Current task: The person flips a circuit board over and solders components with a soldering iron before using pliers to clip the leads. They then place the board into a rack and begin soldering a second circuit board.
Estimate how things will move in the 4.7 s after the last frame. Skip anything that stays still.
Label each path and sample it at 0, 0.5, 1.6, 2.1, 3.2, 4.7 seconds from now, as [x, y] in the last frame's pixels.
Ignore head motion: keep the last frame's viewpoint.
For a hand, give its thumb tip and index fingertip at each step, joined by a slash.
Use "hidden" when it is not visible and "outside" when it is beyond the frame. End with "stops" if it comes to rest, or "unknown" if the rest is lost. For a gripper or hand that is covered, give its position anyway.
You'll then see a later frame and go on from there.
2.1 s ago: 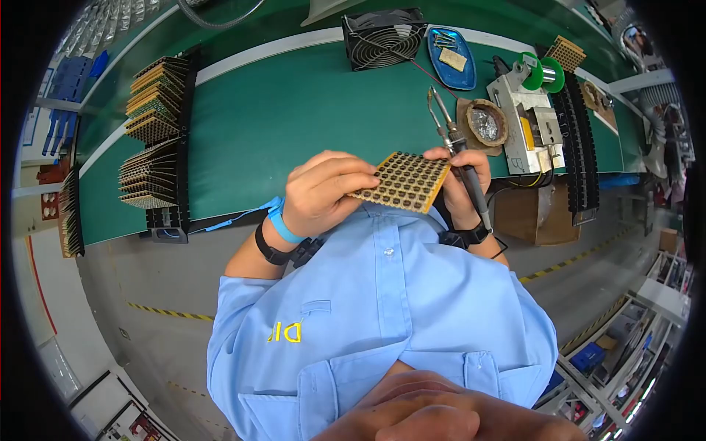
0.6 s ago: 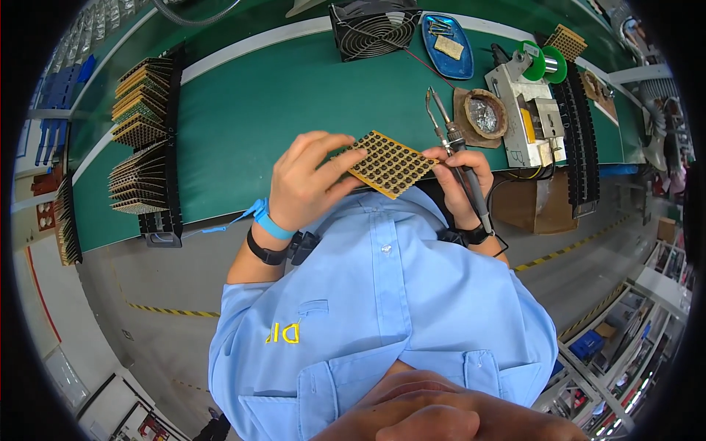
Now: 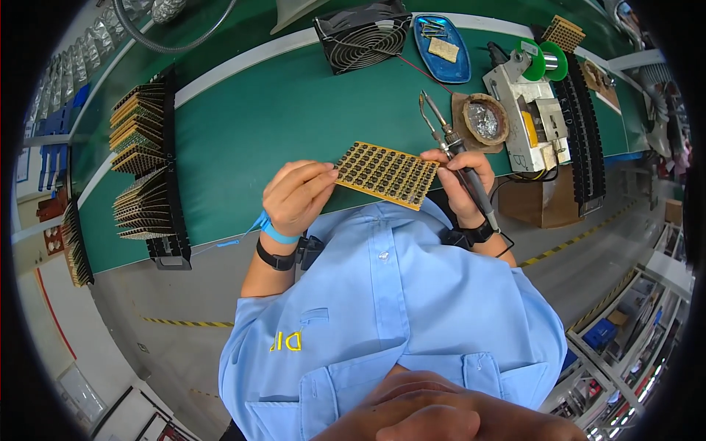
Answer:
yellow circuit board with black switches: [386, 174] [384, 175] [380, 178] [381, 202] [349, 208] [396, 198]
soldering iron with solder feed tube: [458, 153] [456, 152] [461, 151] [460, 156] [438, 191] [431, 152]
left hand: [332, 176]/[333, 171] [334, 177]/[323, 177] [336, 180]/[328, 160] [349, 198]/[338, 186] [327, 184]/[308, 183] [353, 215]/[360, 213]
right hand: [439, 170]/[450, 165] [440, 172]/[447, 167] [434, 180]/[453, 171] [442, 194]/[458, 178] [404, 220]/[424, 217] [417, 179]/[426, 164]

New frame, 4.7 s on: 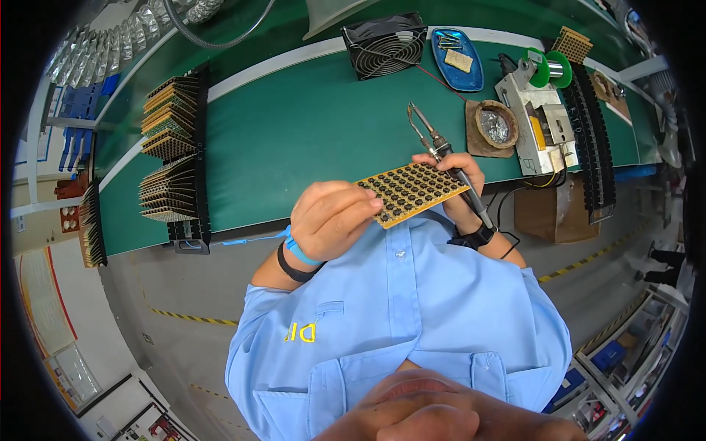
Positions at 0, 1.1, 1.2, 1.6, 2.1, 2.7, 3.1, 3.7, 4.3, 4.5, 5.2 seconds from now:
yellow circuit board with black switches: [410, 192] [441, 193] [443, 193] [438, 196] [433, 198] [394, 150] [400, 160] [416, 195] [409, 190] stops
soldering iron with solder feed tube: [445, 153] [451, 143] [451, 142] [451, 144] [451, 145] [466, 156] [482, 148] [466, 156] [457, 157] stops
left hand: [370, 205]/[376, 199] [406, 202]/[406, 195] [405, 203]/[407, 197] [400, 202]/[403, 198] [404, 202]/[403, 198] [381, 171]/[387, 163] [380, 179]/[383, 166] [390, 202]/[399, 186] stops
right hand: [431, 178]/[440, 164] [447, 167]/[455, 154] [448, 168]/[456, 154] [445, 168]/[454, 154] [442, 169]/[452, 156] [446, 176]/[459, 168] [453, 173]/[470, 155] [447, 176]/[454, 166] [441, 174]/[447, 166] stops

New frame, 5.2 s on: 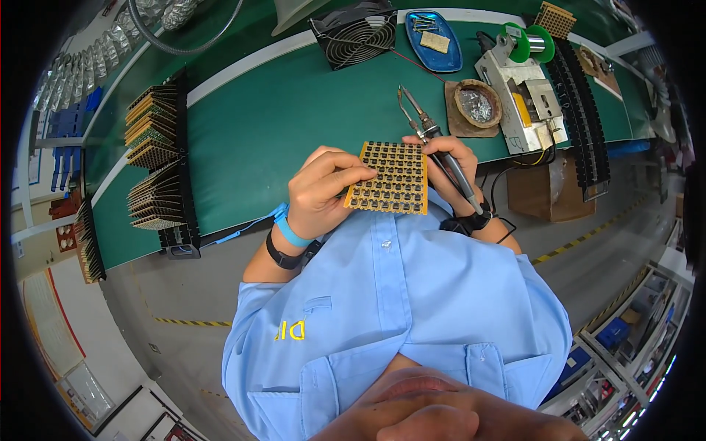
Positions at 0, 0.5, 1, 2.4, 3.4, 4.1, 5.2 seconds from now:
soldering iron with solder feed tube: [434, 139] [432, 139] [433, 151] [441, 162] stops
left hand: [373, 188]/[374, 170] [356, 174]/[356, 170] [353, 169]/[354, 165] [356, 195]/[349, 198] [359, 199]/[346, 201] [365, 197]/[340, 195] [361, 196]/[347, 195]
right hand: [418, 156]/[422, 149] [414, 166]/[424, 152] [410, 179]/[420, 168] [413, 190]/[426, 183] [413, 194]/[428, 182] [412, 190]/[427, 179] [418, 197]/[424, 182]

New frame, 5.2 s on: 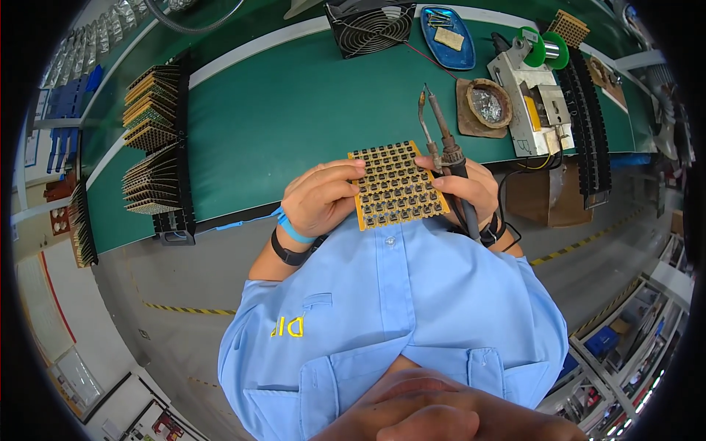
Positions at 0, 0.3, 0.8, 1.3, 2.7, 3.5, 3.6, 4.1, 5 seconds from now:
yellow circuit board with black switches: [395, 183] [396, 185] [395, 194] [403, 198] [404, 211] [409, 210] [405, 208] [399, 204] [407, 207]
left hand: [367, 188]/[354, 185] [373, 188]/[354, 183] [365, 182]/[352, 177] [376, 192]/[357, 187] [379, 197]/[358, 191] [378, 194]/[358, 191] [378, 193]/[356, 191] [375, 188]/[353, 185] [378, 193]/[356, 190]

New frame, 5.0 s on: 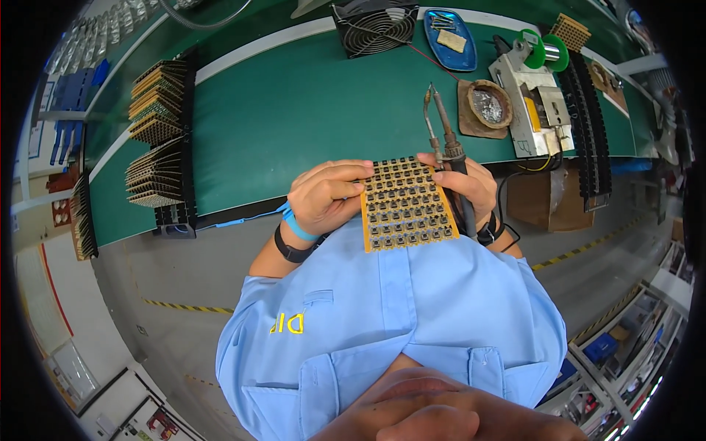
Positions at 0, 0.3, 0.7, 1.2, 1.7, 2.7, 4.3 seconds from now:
yellow circuit board with black switches: [406, 203] [406, 209] [403, 212] [404, 212] [404, 218] [402, 222] [390, 198]
left hand: [378, 189]/[356, 185] [373, 185]/[357, 181] [371, 188]/[355, 184] [373, 184]/[356, 180] [365, 181]/[358, 175] [369, 180]/[353, 180] [371, 165]/[357, 155]
right hand: [423, 185]/[436, 172] [422, 195]/[437, 178] [421, 194]/[436, 175] [423, 191]/[436, 174] [418, 191]/[437, 172] [419, 192]/[433, 173] [419, 171]/[434, 161]

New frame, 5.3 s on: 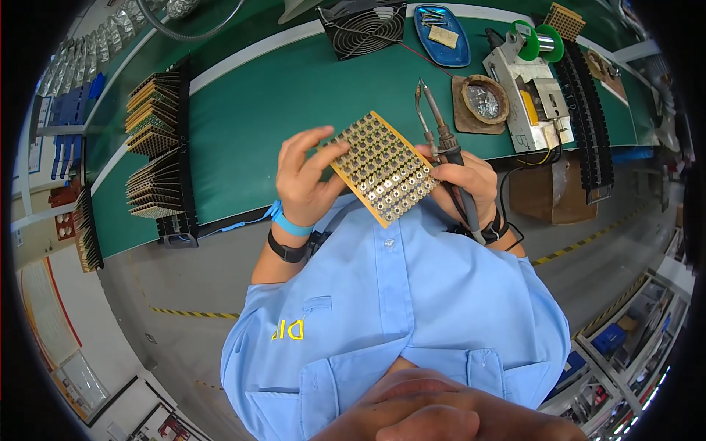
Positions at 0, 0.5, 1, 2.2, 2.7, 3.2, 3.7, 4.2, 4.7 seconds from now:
yellow circuit board with black switches: [381, 168] [393, 210] [401, 219] [401, 210] [397, 208] [395, 206] [395, 200] [394, 186] [391, 180]
soldering iron with solder feed tube: [450, 152] [441, 151] [455, 156] [447, 152] [441, 151] [443, 152] [439, 146] [439, 139] [435, 137]
left hand: [345, 153]/[337, 138] [367, 178]/[363, 168] [361, 180]/[352, 176] [357, 176]/[348, 169] [359, 176]/[349, 174] [358, 180]/[353, 175] [360, 178]/[354, 176] [364, 174]/[357, 164] [357, 175]/[359, 171]
right hand: [423, 180]/[436, 166] [411, 188]/[428, 162] [417, 184]/[435, 170] [418, 188]/[431, 170] [413, 186]/[429, 168] [415, 182]/[429, 168] [413, 176]/[426, 163] [414, 167]/[425, 154] [413, 162]/[422, 150]

